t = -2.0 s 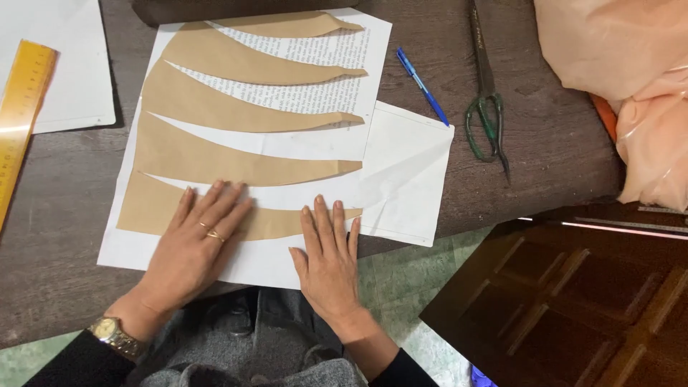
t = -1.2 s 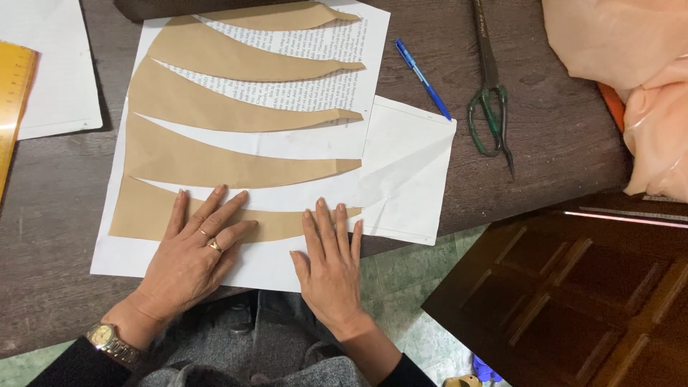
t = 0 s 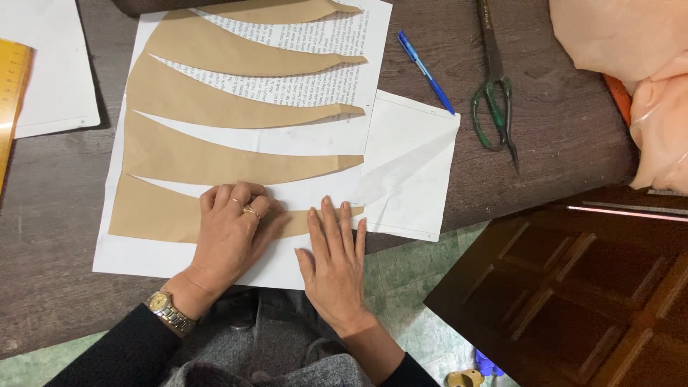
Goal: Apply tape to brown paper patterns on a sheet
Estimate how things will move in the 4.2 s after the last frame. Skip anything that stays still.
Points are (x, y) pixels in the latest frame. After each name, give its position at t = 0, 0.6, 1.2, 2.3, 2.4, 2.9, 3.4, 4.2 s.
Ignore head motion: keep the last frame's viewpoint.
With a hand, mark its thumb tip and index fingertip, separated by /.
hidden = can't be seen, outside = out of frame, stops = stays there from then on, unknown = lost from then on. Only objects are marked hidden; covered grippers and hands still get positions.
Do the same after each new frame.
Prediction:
left hand: (286, 215)/(271, 209) (297, 237)/(283, 208) (297, 234)/(281, 208) (264, 238)/(273, 221) (267, 234)/(274, 224) (269, 234)/(277, 223) (269, 234)/(277, 223) (270, 243)/(287, 223)
right hand: (297, 248)/(310, 211) (300, 246)/(313, 207) (300, 246)/(313, 208) (304, 241)/(316, 205) (304, 241)/(316, 205) (302, 241)/(313, 207) (303, 242)/(313, 208) (286, 254)/(288, 221)

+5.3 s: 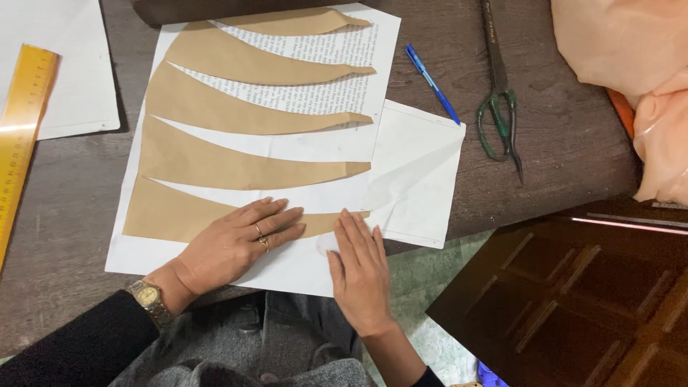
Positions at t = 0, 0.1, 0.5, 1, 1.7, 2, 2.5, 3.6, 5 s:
left hand: (275, 244)/(302, 225) (274, 244)/(304, 226) (276, 244)/(306, 226) (277, 245)/(303, 223) (216, 216)/(218, 182) (251, 228)/(268, 201) (289, 248)/(314, 226) (295, 238)/(307, 225) (275, 234)/(269, 176)
right hand: (330, 251)/(335, 221) (333, 251)/(336, 221) (331, 252)/(336, 220) (313, 249)/(316, 223) (317, 249)/(320, 221) (317, 248)/(316, 222) (330, 244)/(329, 216) (325, 249)/(324, 228) (329, 250)/(325, 230)

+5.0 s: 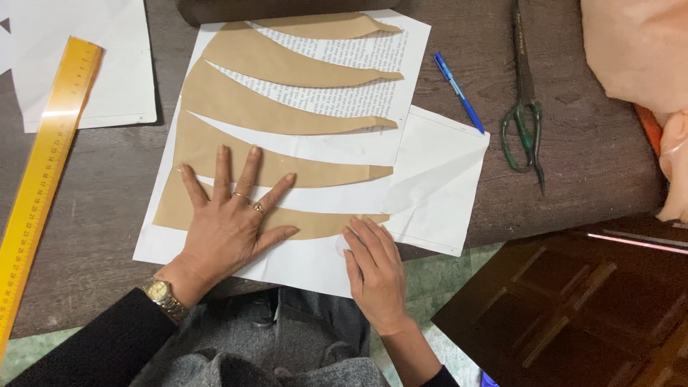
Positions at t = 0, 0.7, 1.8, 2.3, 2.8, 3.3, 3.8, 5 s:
left hand: (296, 232)/(294, 175) (299, 242)/(297, 178) (304, 231)/(292, 210) (309, 239)/(292, 209) (279, 240)/(289, 226) (278, 245)/(294, 228) (275, 243)/(294, 227) (281, 243)/(304, 224)
right hand: (348, 250)/(345, 231) (317, 255)/(333, 216) (329, 254)/(346, 219) (329, 252)/(345, 217) (330, 250)/(344, 216) (330, 250)/(341, 216) (332, 248)/(341, 214) (337, 250)/(354, 216)

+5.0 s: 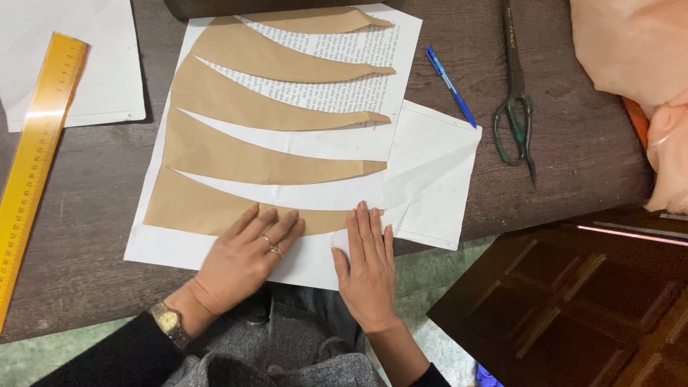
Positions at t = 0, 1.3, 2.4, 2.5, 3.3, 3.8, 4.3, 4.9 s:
left hand: (277, 242)/(301, 222) (237, 212)/(200, 156) (273, 238)/(282, 215) (283, 241)/(281, 217) (358, 213)/(278, 209) (359, 209)/(272, 201) (359, 208)/(281, 207) (358, 208)/(269, 199)
right hand: (334, 247)/(351, 213) (316, 251)/(305, 228) (380, 246)/(369, 224) (377, 252)/(367, 229) (370, 241)/(369, 220) outside outside outside

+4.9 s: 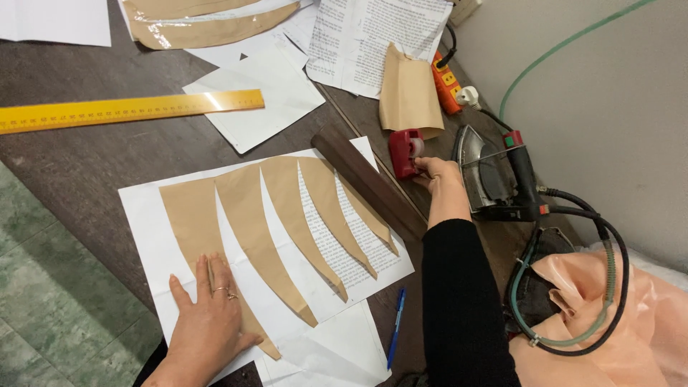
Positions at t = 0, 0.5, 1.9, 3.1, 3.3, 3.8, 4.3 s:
red tape dispenser: (406, 153) (406, 156) (393, 162) (403, 156) (400, 159) stops
piece of clear tape: hidden hidden hidden hidden (418, 180) (435, 176) (257, 264)
right hand: (416, 162)/(421, 161) (420, 158)/(422, 159) (431, 175)/(433, 171) (419, 184)/(425, 190) (420, 182)/(424, 189) (442, 187)/(435, 189) (279, 270)/(259, 280)

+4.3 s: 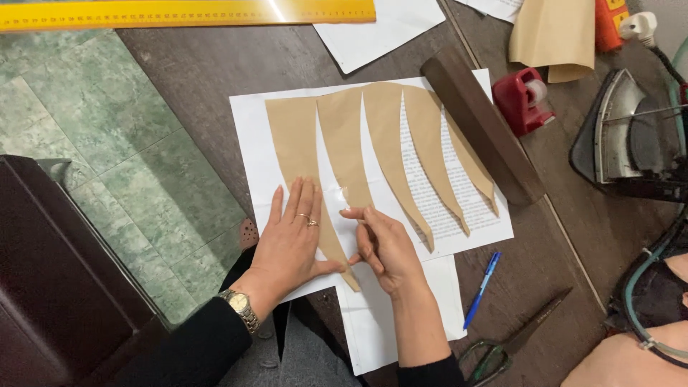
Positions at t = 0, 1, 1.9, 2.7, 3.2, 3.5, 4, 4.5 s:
piece of clear tape: (343, 197) (328, 197) (328, 210) (327, 207) hidden hidden hidden hidden
left hand: (345, 272)/(319, 191) (345, 274)/(318, 185) (344, 265)/(322, 193) (330, 269)/(322, 195) (331, 274)/(335, 200) (343, 277)/(337, 202) (311, 193)/(303, 142) (309, 74)/(315, 66)
right hand: (367, 206)/(343, 213) (350, 199)/(324, 207) (350, 206)/(326, 212) (334, 255)/(331, 215) (337, 268)/(333, 226) (350, 278)/(349, 245) (431, 293)/(422, 279) (425, 310)/(419, 300)

